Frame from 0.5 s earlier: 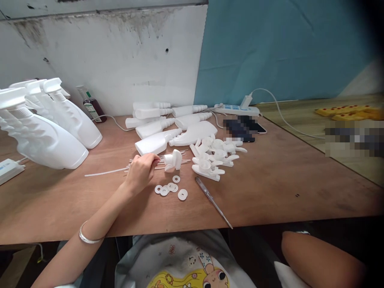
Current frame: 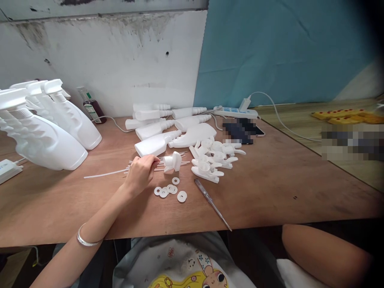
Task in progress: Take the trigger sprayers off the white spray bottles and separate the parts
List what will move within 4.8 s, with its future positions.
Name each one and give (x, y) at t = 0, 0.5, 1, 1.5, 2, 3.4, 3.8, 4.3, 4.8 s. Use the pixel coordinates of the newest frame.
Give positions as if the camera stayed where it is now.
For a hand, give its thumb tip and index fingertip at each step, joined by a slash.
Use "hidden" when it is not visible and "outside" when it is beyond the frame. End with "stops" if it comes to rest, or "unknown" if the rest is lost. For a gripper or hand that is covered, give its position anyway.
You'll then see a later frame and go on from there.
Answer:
white trigger sprayer head: (173, 162) (180, 158) (187, 169) (188, 172) (190, 166) (201, 166) (188, 170) (188, 170) (177, 174)
thin white dip tube: (120, 171) (127, 172) (134, 173) (134, 173) (126, 165) (128, 166) (132, 166) (137, 165) hidden
left hand: (157, 161)/(158, 164) (161, 159)/(163, 160) (171, 170)/(173, 166) (173, 174)/(176, 173) (167, 170)/(169, 168) (163, 161)/(163, 165) (166, 163)/(166, 163) (165, 167)/(170, 161) (165, 176)/(170, 170)

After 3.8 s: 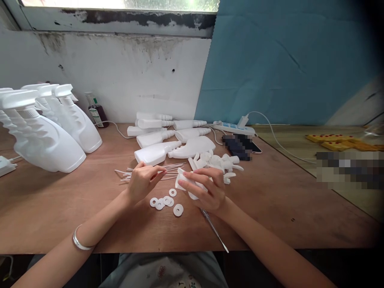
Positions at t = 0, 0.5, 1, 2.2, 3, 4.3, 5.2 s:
white trigger sprayer head: (187, 183) (187, 183) (175, 186) (164, 181) stops
slim metal tweezers: (212, 226) (212, 226) (212, 226) (199, 224) (182, 190) (180, 189) (190, 175)
left hand: (165, 173)/(164, 173) (163, 177)/(169, 171) (163, 186)/(168, 181) (170, 187)/(174, 177) (172, 192)/(174, 182) stops
right hand: (185, 182)/(181, 182) (185, 184)/(182, 179) (175, 192)/(176, 179) (184, 197)/(176, 184) (187, 196)/(183, 198) (181, 191)/(186, 194) (186, 177)/(195, 176)

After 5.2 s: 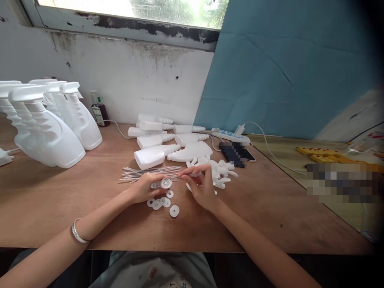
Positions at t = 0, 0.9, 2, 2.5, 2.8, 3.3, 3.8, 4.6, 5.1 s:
white trigger sprayer head: (164, 183) (165, 183) (166, 188) (165, 189) (166, 189) (170, 184) (173, 188) (232, 148) (221, 157)
slim metal tweezers: (189, 175) (190, 174) (190, 173) (188, 179) (186, 182) (190, 185) (188, 188) (244, 153) (225, 147)
small white ring gasket: hidden hidden (169, 188) (177, 193) (181, 196) (181, 196) hidden hidden (174, 208)
left hand: (168, 191)/(171, 181) (167, 190)/(171, 180) (165, 190)/(175, 185) (159, 187)/(174, 185) (159, 185)/(175, 184) (171, 192)/(170, 180) (173, 198)/(168, 180) (172, 224)/(183, 209) (173, 210)/(175, 208)
right hand: (185, 178)/(193, 177) (183, 174)/(193, 172) (186, 173)/(197, 171) (183, 180)/(192, 178) (183, 181)/(191, 176) (175, 188)/(174, 174) (171, 198)/(172, 185) (225, 144)/(233, 144) (216, 150)/(226, 152)

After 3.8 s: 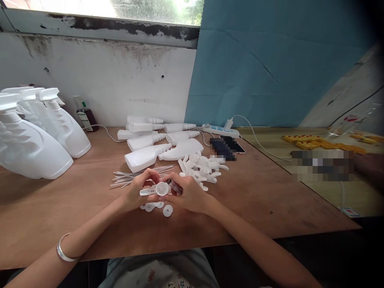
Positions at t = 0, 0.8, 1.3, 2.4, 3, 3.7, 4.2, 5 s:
white trigger sprayer head: (160, 189) (217, 143) (207, 153) stops
slim metal tweezers: (177, 187) (232, 147) (214, 142) hidden hidden (161, 190) (168, 198) (181, 219)
small white ring gasket: hidden hidden hidden (152, 202) (151, 190) (148, 190) stops
small white ring gasket: hidden hidden (166, 208) (165, 208) (162, 207) (159, 205) (153, 198) (154, 198)
left hand: (163, 198)/(158, 181) (164, 224)/(175, 208) (165, 211)/(167, 208) (152, 209)/(157, 203) (152, 190)/(150, 189) (151, 205)/(153, 196) (151, 206)/(153, 194) (141, 209)/(148, 192)
right hand: (160, 199)/(162, 185) (213, 140)/(222, 139) (207, 147)/(216, 147) (165, 192)/(159, 181) (156, 199)/(161, 197) (161, 209)/(157, 202) (155, 202)/(157, 200) (158, 200)/(157, 198)

